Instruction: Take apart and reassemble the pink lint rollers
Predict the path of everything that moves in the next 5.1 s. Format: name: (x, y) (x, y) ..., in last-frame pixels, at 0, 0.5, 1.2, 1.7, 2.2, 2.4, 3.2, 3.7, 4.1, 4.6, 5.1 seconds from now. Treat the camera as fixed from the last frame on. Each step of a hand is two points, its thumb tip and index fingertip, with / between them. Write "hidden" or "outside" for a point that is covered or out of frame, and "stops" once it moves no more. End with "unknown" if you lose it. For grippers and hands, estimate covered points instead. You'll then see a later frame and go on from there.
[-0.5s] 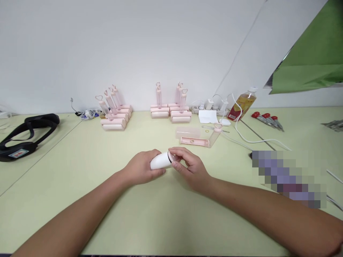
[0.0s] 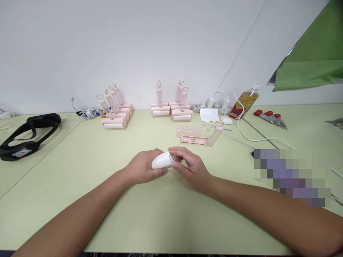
white lint roll: (162, 161) (160, 151) (142, 139) (149, 150) (136, 138) (158, 154) (159, 162) (163, 165) (161, 164) (161, 165) (159, 160)
pink round end cap: (172, 157) (168, 146) hidden hidden hidden hidden hidden hidden hidden hidden hidden
pink roller frame: (196, 140) (196, 140) (161, 147) (169, 150) (171, 181) (172, 174) (160, 174) (165, 171) (163, 172) (164, 173) (162, 168)
left hand: (165, 170)/(166, 160) (165, 160)/(162, 150) (150, 141)/(142, 128) (159, 151)/(157, 143) (140, 135)/(132, 121) (163, 149)/(158, 136) (162, 166)/(172, 155) (165, 172)/(176, 156) (170, 172)/(167, 164) (170, 173)/(165, 166) (168, 167)/(163, 158)
right hand: (173, 163)/(168, 153) (176, 163)/(175, 146) (176, 164)/(165, 156) (173, 161)/(169, 143) (172, 158)/(172, 160) (173, 149)/(174, 152) (170, 163)/(167, 160) (172, 159)/(172, 160) (169, 167)/(171, 162) (167, 168)/(172, 163) (167, 168)/(167, 157)

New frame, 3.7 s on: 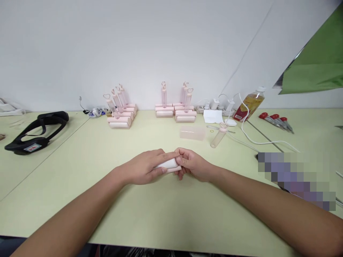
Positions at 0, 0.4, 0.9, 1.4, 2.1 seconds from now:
white lint roll: (166, 164) (164, 163) (164, 164) (162, 159) (159, 155)
pink roller frame: (168, 170) (166, 171) (167, 171) (165, 167) (161, 164)
left hand: (168, 170)/(179, 155) (173, 171)/(169, 163) (172, 171)/(168, 165) (171, 166)/(166, 158) (166, 151)/(166, 153)
right hand: (176, 158)/(175, 160) (172, 166)/(174, 162) (170, 167)/(175, 162) (170, 167)/(170, 157) (170, 165)/(170, 148)

